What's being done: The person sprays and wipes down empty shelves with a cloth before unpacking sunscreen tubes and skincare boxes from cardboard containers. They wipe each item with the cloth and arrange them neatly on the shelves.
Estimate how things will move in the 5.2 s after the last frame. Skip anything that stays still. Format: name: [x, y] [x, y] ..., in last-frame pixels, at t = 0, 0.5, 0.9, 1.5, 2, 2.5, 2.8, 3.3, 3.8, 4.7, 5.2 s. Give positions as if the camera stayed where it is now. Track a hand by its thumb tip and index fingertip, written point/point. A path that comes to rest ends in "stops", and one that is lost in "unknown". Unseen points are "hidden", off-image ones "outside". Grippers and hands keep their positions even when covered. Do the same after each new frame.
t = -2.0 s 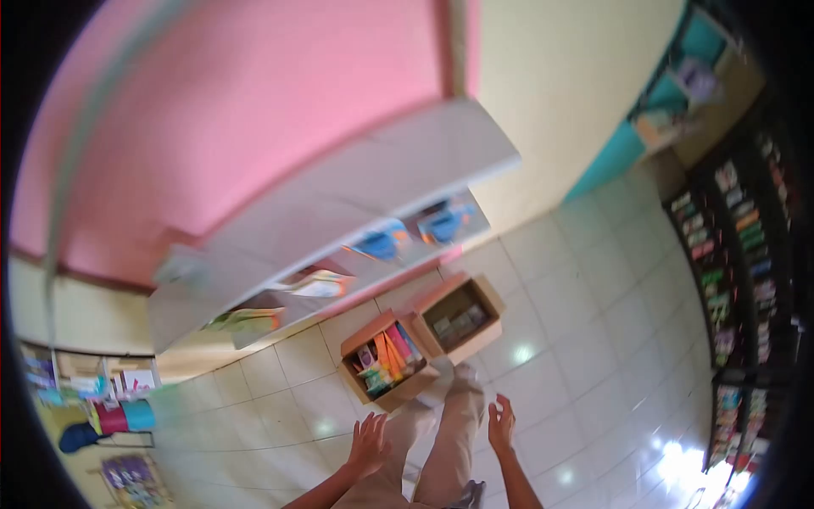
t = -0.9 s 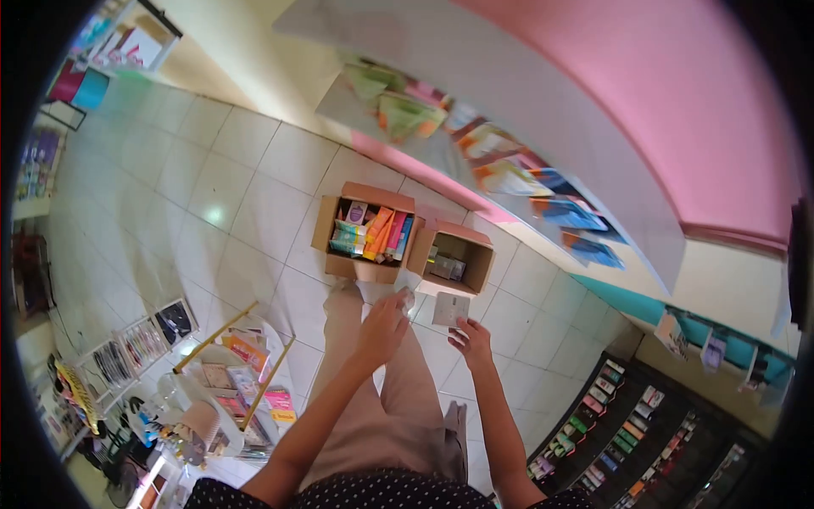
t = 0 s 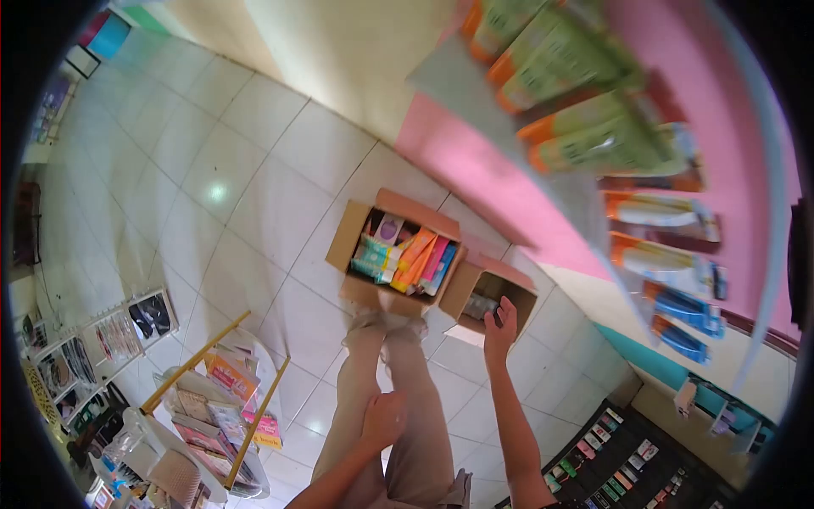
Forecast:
bunch of green sunscreen packs: [572, 89] [572, 89] [569, 91] [507, 242] [467, 374] [496, 313] [477, 303] [493, 300] stops
bunch of white and yellow sunscreen packs: [661, 242] [661, 242] [661, 242] [661, 242] [661, 242] [661, 242] [661, 242] [661, 242] [661, 242] [562, 356] [508, 344]
left hand: [400, 412]/[405, 392] [500, 38]/outside [519, 98]/[511, 15] [479, 286]/[463, 211] [476, 380]/[450, 351] [423, 393]/[413, 377] [443, 365]/[439, 345] [435, 379]/[431, 354] [626, 225]/[621, 113] [550, 367]/[535, 331] [500, 346]/[478, 330]
right hand: [488, 314]/[503, 299] [622, 199]/[680, 158] [613, 131]/[666, 96] [541, 217]/[610, 159] [482, 373]/[462, 363] [513, 316]/[499, 308] [486, 294]/[481, 294] [501, 360]/[522, 347] [612, 311]/[657, 297] [535, 406]/[546, 352] [517, 356]/[497, 342]

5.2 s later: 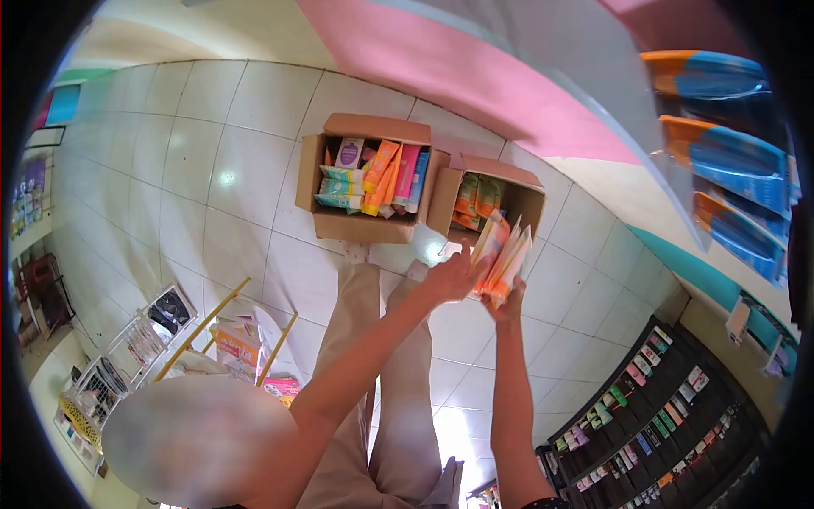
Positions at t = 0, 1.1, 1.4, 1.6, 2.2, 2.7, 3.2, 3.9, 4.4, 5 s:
bunch of white and yellow sunscreen packs: [500, 257] [533, 221] [533, 221] [533, 221] [533, 221] [533, 221] [533, 221] hidden hidden hidden
bunch of blue sunscreen packs: [725, 165] [725, 165] [746, 166] [742, 167] [745, 166] [600, 303] [500, 223] [487, 217] stops
grey cloth: [448, 485] [448, 485] [448, 485] [448, 485] [448, 485] [448, 485] [448, 485] outside outside hidden
left hand: [484, 261]/[460, 244] [629, 223]/[643, 123] [719, 188]/[703, 79] [709, 182]/[702, 85] [716, 185]/[715, 102] [596, 347]/[563, 292] [497, 242]/[476, 200] [348, 397]/[331, 367] unknown
right hand: [519, 271]/[493, 256] [700, 288]/[739, 284] [714, 238]/[752, 215] [718, 224]/[751, 217] [725, 191]/[746, 188] [588, 345]/[598, 314] [505, 234]/[499, 235] [476, 486]/[470, 465] outside unknown

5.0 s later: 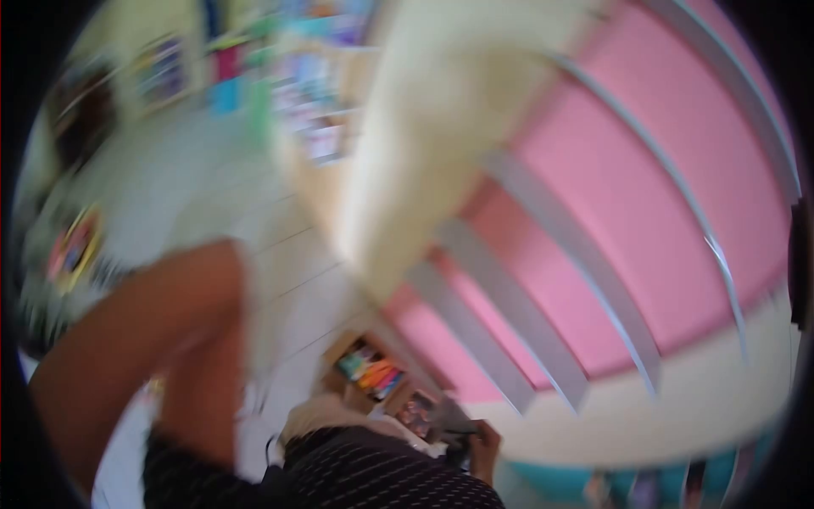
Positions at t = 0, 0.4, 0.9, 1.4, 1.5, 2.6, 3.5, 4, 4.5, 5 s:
clear spray bottle with blue nozzle: hidden [162, 344] [162, 344] [255, 273] [282, 266] hidden hidden hidden hidden [643, 121]
right hand: [469, 435]/[466, 424] [373, 395]/[361, 392] [150, 333]/[133, 322] [225, 256]/[240, 252] [261, 247]/[276, 240] unknown

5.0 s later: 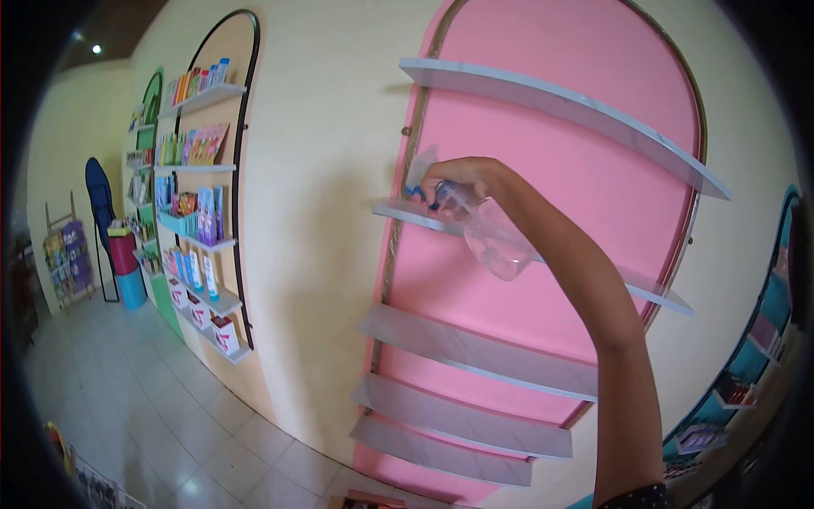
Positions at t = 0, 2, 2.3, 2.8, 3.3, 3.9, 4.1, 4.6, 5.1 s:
clear spray bottle with blue nozzle: [483, 229] [675, 385] [491, 399] [469, 366] [585, 404] [611, 449] [509, 465] [388, 445] [515, 481]
left hand: outside/[337, 500] outside outside unknown
right hand: [429, 199]/[427, 198] [663, 360]/[655, 338] [473, 370]/[469, 357] [431, 340]/[435, 343] [560, 379]/[562, 382] [609, 418]/[611, 410] [508, 440]/[516, 429] [385, 424]/[393, 413] [525, 460]/[530, 457]

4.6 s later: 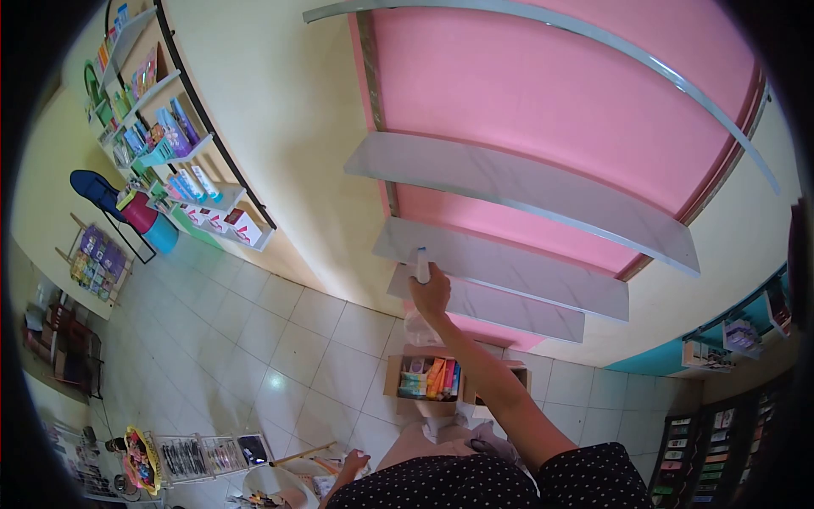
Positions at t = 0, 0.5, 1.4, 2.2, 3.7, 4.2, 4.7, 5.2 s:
clear spray bottle with blue nozzle: [421, 305] [566, 345] [438, 327] [456, 408] [231, 492] [235, 494] [236, 493] hidden
grey cloth: [493, 440] [493, 440] [493, 440] [493, 440] [497, 454] [561, 377] [562, 375] [617, 327]
left hand: [372, 456]/[362, 453] [375, 438]/[365, 433] [365, 487]/[353, 484] [461, 413]/[448, 407] [241, 494]/[231, 485] [232, 487]/[221, 476] [234, 487]/[222, 477] [192, 411]/[162, 397]
right hand: [414, 280]/[422, 265] [579, 319]/[584, 315] [426, 317]/[436, 304] [454, 409]/[463, 383] [515, 460]/[516, 447] [581, 388]/[579, 378] [578, 382]/[575, 373] [646, 326]/[638, 305]

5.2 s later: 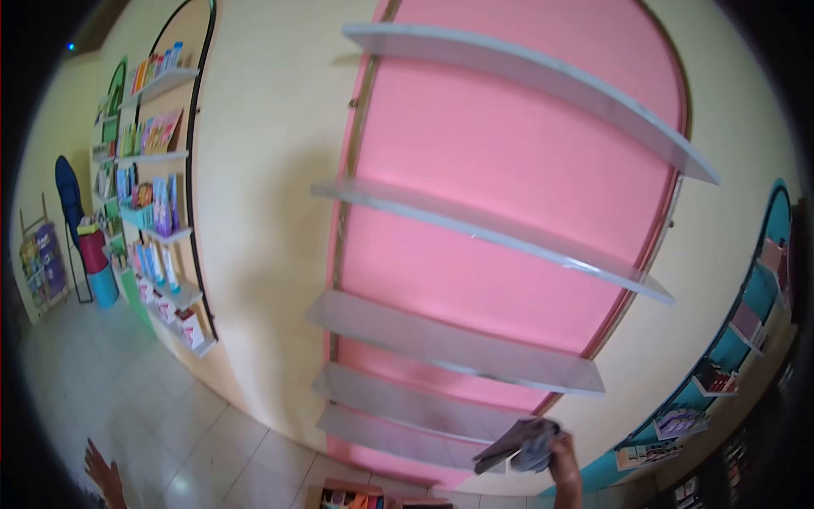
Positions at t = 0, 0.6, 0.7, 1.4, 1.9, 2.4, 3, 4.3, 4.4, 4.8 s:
grey cloth: [524, 445] [687, 148] [686, 148] [500, 40] [421, 23] [395, 19] [381, 21] [711, 170] [708, 167] [631, 95]
left hand: [114, 470]/[87, 441] [398, 178]/[407, 155] [418, 180]/[423, 162] [425, 196]/[419, 193] [424, 201]/[417, 199] [424, 200]/[418, 194] [422, 200]/[417, 189] stops
right hand: [550, 440]/[542, 427] [685, 129]/[685, 140] [681, 127]/[682, 145] [459, 33]/[466, 43] [415, 21]/[425, 35] [397, 15]/[411, 29] [385, 16]/[395, 26] [711, 163]/[708, 167] [707, 159]/[705, 164] [623, 82]/[635, 98]

